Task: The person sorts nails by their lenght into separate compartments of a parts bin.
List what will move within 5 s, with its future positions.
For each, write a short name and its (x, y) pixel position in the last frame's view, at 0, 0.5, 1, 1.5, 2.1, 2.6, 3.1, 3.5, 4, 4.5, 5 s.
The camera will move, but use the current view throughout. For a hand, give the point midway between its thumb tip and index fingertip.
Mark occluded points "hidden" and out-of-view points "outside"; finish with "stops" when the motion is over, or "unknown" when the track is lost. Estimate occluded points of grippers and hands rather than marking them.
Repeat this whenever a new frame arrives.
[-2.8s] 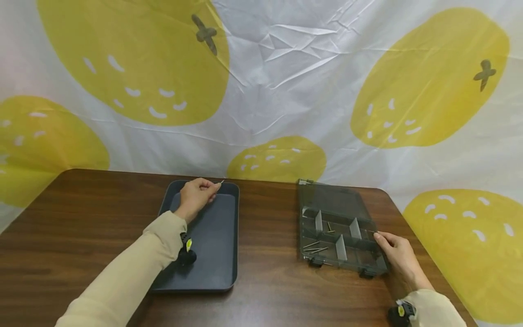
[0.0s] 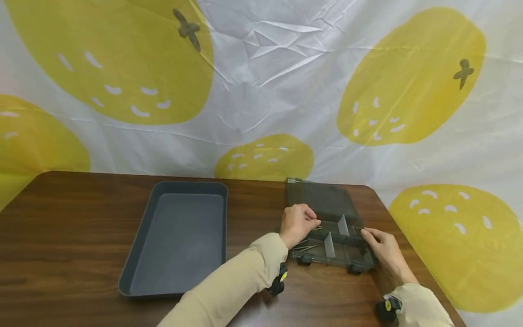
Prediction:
translucent gray parts bin with hinged lid: (327, 225) (327, 225) (327, 225) (327, 225) (324, 226) (323, 221) (325, 215) (329, 216) (332, 222) (334, 235) (332, 235)
left hand: (317, 217) (315, 214) (294, 194) (287, 192) (285, 195) (285, 190) (289, 182) (293, 185) (295, 187) (299, 205) (299, 225)
right hand: (360, 226) (359, 226) (362, 221) (359, 206) (351, 202) (350, 198) (356, 187) (367, 187) (377, 194) (373, 209) (373, 230)

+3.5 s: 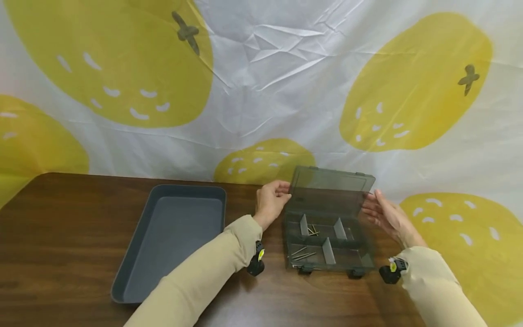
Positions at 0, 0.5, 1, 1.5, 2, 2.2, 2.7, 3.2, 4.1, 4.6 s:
translucent gray parts bin with hinged lid: (328, 221) (332, 228) (334, 242) (332, 241) stops
left hand: (293, 189) (295, 192) (299, 210) (298, 230) (297, 238) (297, 239) (297, 240) (297, 243) (297, 244) (301, 245)
right hand: (368, 192) (378, 200) (374, 215) (374, 237) (369, 243) (369, 242) (368, 244) (366, 247) stops

